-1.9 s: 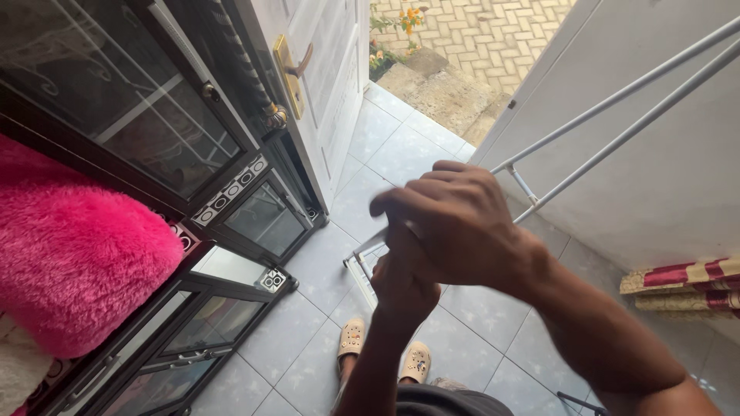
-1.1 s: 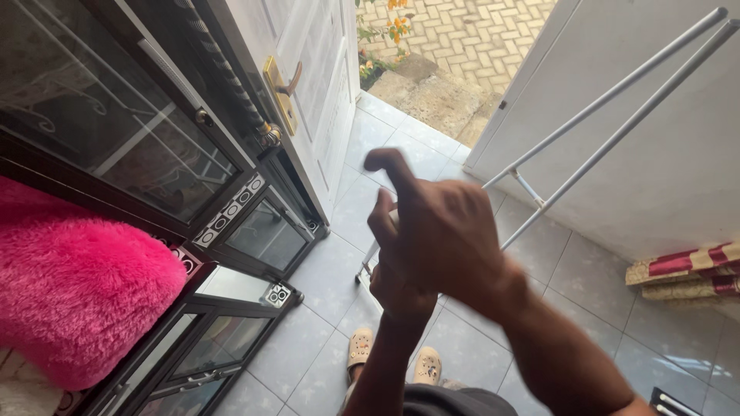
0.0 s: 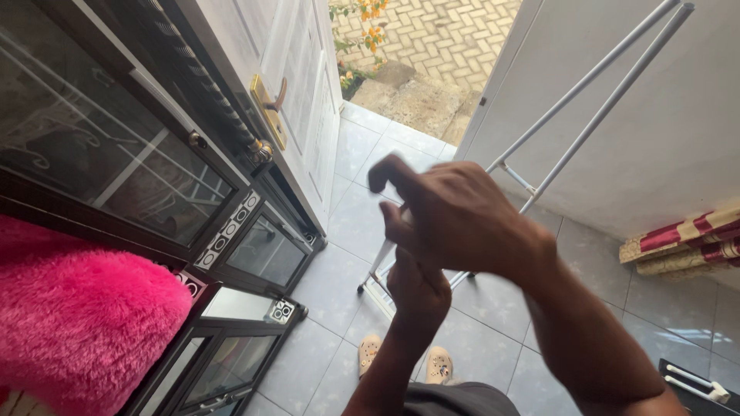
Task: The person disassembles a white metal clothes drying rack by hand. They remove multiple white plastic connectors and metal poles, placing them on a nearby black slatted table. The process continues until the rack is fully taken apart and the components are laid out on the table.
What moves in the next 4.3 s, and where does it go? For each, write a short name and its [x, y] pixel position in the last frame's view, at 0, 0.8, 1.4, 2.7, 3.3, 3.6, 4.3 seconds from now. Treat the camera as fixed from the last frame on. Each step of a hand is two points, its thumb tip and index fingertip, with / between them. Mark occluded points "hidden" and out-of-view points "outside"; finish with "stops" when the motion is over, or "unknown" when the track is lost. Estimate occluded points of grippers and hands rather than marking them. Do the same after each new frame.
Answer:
white metal drying rack: [384, 277] [439, 276] [430, 276] [435, 278] [462, 256] [475, 240] [399, 248]
white plastic connector: [407, 214] [437, 194] [436, 207] hidden [489, 186] [474, 183] [512, 253]
white metal pole: hidden [415, 230] hidden hidden [456, 239] [454, 231] [419, 222]
left hand: [434, 250]/[400, 224] [400, 229]/[400, 203] [438, 221]/[434, 219] [450, 231]/[440, 212] [455, 240]/[458, 244] [442, 232]/[459, 226] [455, 318]/[443, 308]
right hand: [385, 211]/[381, 188] [410, 195]/[427, 177] [415, 200]/[424, 171] [424, 214]/[418, 189] [456, 181]/[459, 155] [489, 196]/[477, 169] [521, 267]/[520, 240]

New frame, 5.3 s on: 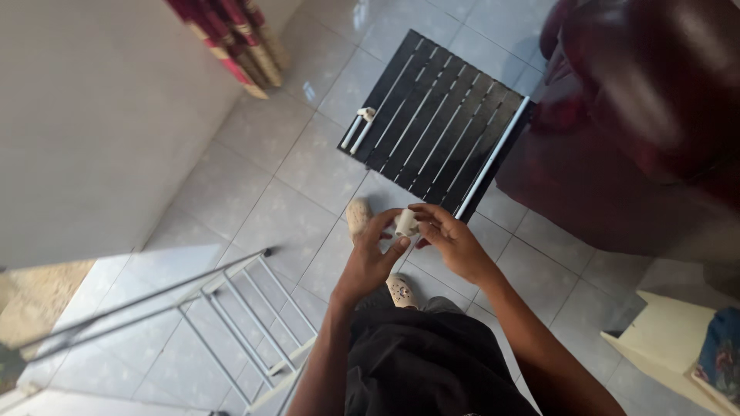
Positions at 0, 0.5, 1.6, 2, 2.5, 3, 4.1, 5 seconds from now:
white plastic connector: [406, 223] [396, 117] [407, 92] [407, 90] [407, 88] [391, 85] stops
left hand: [409, 240]/[402, 211] [393, 149]/[409, 143] [394, 131]/[393, 122] [395, 130]/[395, 121] [398, 128]/[396, 121] [391, 131]/[387, 120] [279, 271]/[272, 258] outside
right hand: [420, 226]/[410, 210] [409, 158]/[409, 138] [410, 129]/[414, 119] [413, 127]/[413, 117] [414, 127]/[413, 115] [414, 130]/[418, 111] [299, 275]/[278, 268] outside

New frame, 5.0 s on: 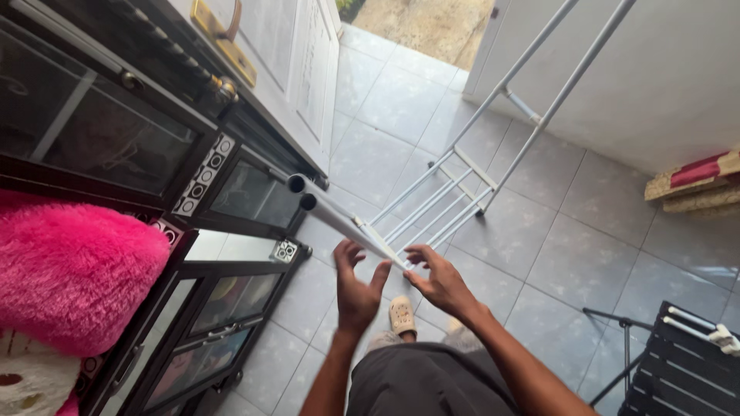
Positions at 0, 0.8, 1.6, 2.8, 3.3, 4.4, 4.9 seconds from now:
white metal pole: [349, 230] [366, 240] [381, 229] [389, 246] [396, 237] [392, 240] [391, 242]
left hand: [388, 263]/[364, 241] [400, 239]/[403, 260] [397, 260]/[396, 251] [400, 265]/[404, 253] [405, 266]/[404, 255] [395, 268]/[408, 251] [403, 263]/[408, 250]
right hand: [404, 272]/[407, 247] [404, 267]/[404, 267] [403, 260]/[403, 262] [406, 266]/[403, 267] [408, 266]/[408, 267] [408, 268]/[403, 260] [403, 270]/[400, 258]

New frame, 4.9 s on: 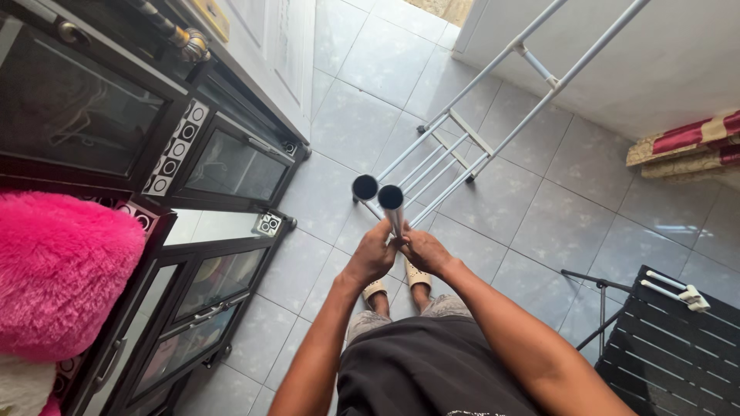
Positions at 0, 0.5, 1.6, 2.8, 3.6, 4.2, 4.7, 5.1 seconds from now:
white metal drying rack: [430, 173] [432, 176] [436, 173] [436, 184] [398, 190] stops
white metal pole: [394, 216] [394, 211] [404, 205] [467, 201] [395, 229] [584, 278] outside outside
left hand: [404, 238]/[410, 225] [405, 239]/[411, 224] [414, 236]/[410, 233] [409, 260]/[402, 236] [413, 271]/[413, 254] [554, 315]/[560, 289] outside/[567, 411] outside/[551, 410]
right hand: [398, 244]/[395, 231] [400, 245]/[396, 242] [390, 218]/[399, 233] [433, 242]/[438, 261] [420, 289]/[406, 273] [506, 320]/[500, 311] [578, 412]/[567, 399] outside

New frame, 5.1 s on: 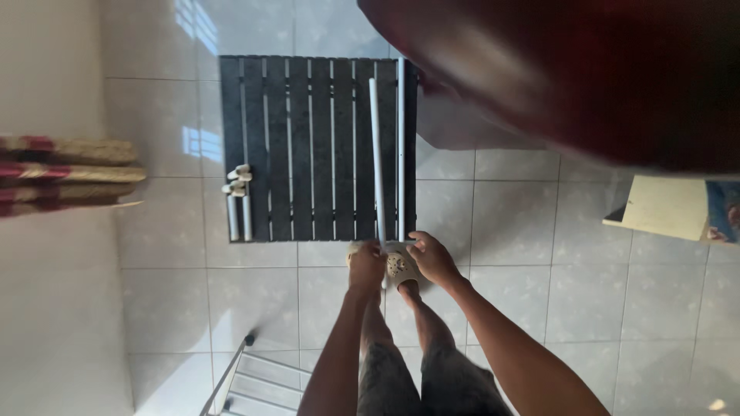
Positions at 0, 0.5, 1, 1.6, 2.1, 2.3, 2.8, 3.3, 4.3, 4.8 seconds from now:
white metal drying rack: [266, 387] [266, 387] [266, 387] [266, 387] [266, 387] [266, 387] [266, 387] [223, 407] outside outside
white metal pole: [378, 168] [397, 128] [403, 132] [345, 161] stops
left hand: [384, 252]/[378, 242] [398, 208]/[392, 200] [395, 220]/[388, 204] [304, 397]/[294, 383] outside outside outside outside outside outside
right hand: [410, 244]/[412, 232] [409, 208]/[418, 190] [412, 215]/[422, 196] [316, 414]/[300, 402] outside outside outside outside outside outside

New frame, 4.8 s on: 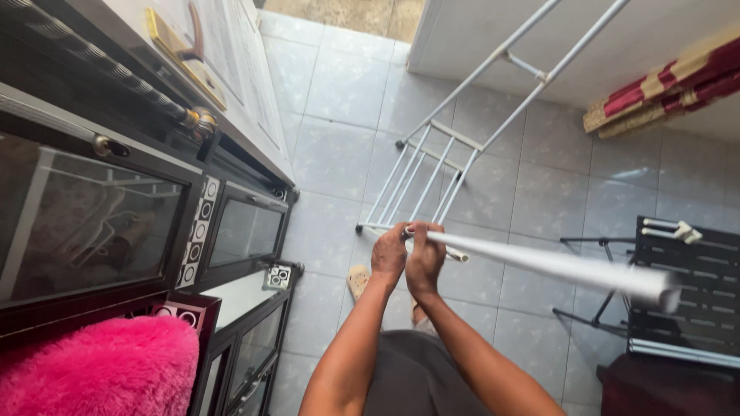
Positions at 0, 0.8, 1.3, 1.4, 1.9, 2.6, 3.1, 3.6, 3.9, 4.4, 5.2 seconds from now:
white metal drying rack: [419, 187] [442, 189] [442, 189] [442, 189] [443, 188] [431, 203] [417, 223] [412, 220] [406, 224] [400, 226] [411, 219]
white metal pole: [538, 263] [565, 136] [684, 129] [726, 130] [685, 97] [631, 79] [628, 68] [623, 83] [617, 111] [418, 212] [387, 212]
left hand: [405, 234]/[407, 227] [466, 238]/[461, 208] [542, 198]/[545, 194] [548, 192]/[548, 189] [539, 173]/[539, 171] [535, 162]/[534, 162] [528, 158]/[523, 150] [546, 173]/[532, 153] [535, 181]/[530, 170] [384, 260]/[371, 248] [361, 243]/[341, 231]
right hand: [421, 228]/[416, 233] [482, 239]/[478, 256] [504, 254]/[498, 233] [518, 237]/[509, 223] [549, 148]/[543, 139] [531, 105]/[533, 108] [523, 162]/[523, 160] [522, 178]/[516, 171] [516, 183]/[516, 181] [517, 198]/[513, 195] [527, 212]/[524, 208]

